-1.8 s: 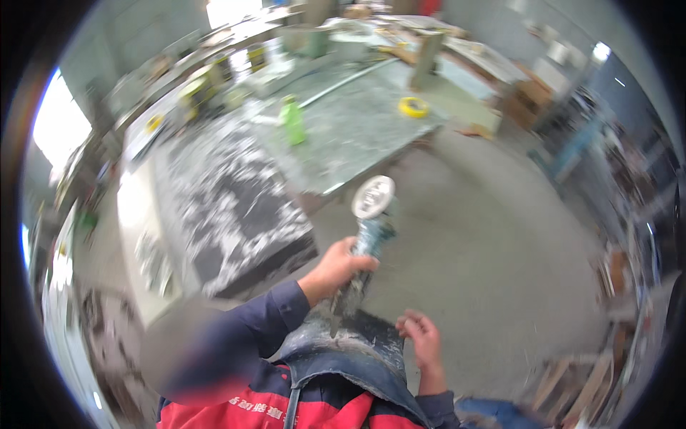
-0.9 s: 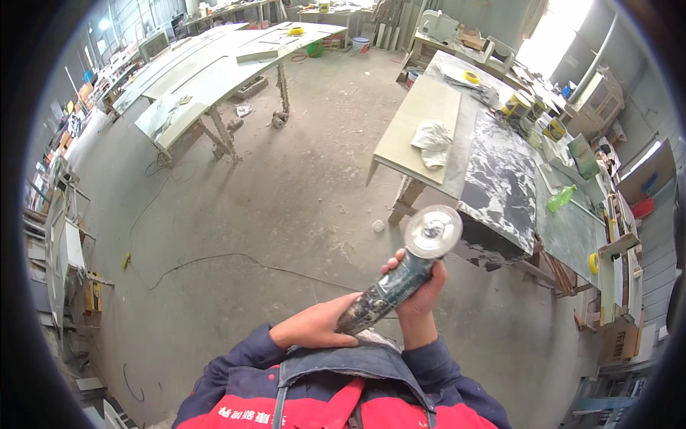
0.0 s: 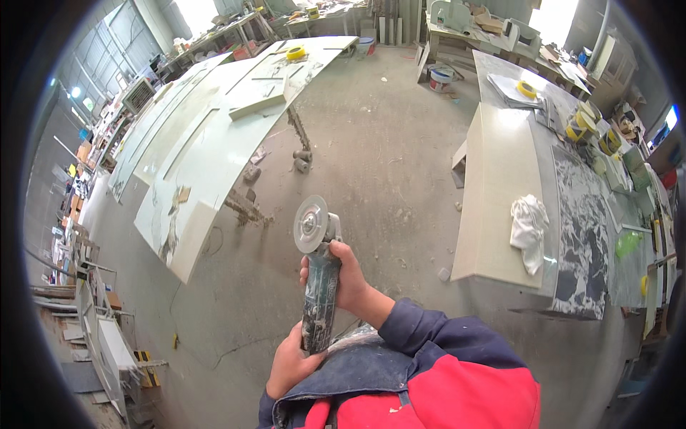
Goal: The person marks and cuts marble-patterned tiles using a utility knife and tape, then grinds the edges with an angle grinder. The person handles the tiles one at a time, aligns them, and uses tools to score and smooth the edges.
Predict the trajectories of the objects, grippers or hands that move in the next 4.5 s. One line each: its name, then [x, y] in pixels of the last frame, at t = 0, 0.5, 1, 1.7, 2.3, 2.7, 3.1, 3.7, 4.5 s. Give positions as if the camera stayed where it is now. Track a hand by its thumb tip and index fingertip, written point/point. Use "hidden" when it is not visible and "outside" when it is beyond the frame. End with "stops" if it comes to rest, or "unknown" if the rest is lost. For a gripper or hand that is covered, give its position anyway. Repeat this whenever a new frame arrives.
teal and silver angle grinder: [320, 281] [372, 144] [398, 65] [394, 25] [385, 28] [390, 50] [381, 52] [374, 51] [371, 50]
left hand: [328, 351]/[310, 321] [345, 191]/[348, 168] [368, 88]/[377, 78] [390, 40]/[386, 35] [342, 45]/[332, 44] [346, 60]/[332, 53] stops
right hand: [333, 241]/[308, 252] [399, 121]/[372, 123] [420, 54]/[402, 54] [404, 15]/[391, 18] [380, 25]/[376, 31] [385, 47]/[383, 56] [378, 48]/[374, 58] [372, 47]/[367, 56] [369, 46]/[367, 55]

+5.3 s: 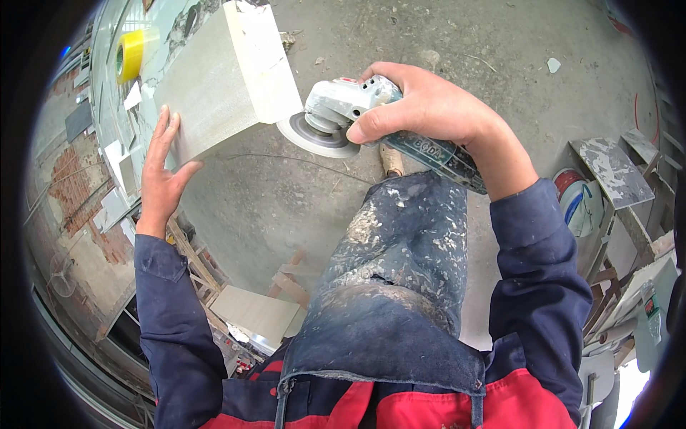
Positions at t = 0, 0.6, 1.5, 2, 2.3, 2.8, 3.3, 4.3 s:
right hand: [357, 136]/[358, 99] [359, 133]/[364, 100] [355, 136]/[359, 101] [358, 131]/[360, 101] [359, 129]/[362, 98] [356, 137]/[358, 100] [355, 136]/[354, 97] [359, 119]/[358, 89]

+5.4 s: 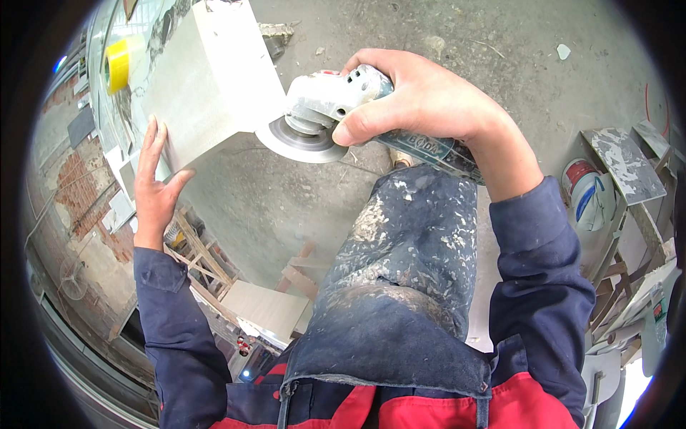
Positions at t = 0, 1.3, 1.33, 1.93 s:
teal and silver angle grinder: [373, 117] [525, 265] [528, 269] [535, 384]
left hand: [184, 173]/[166, 123] [251, 240]/[231, 193] [305, 267]/[305, 221] [463, 403]/[492, 415]
right hand: [347, 139]/[348, 92] [570, 233]/[545, 230] [579, 239]/[554, 235] [565, 371]/[568, 347]

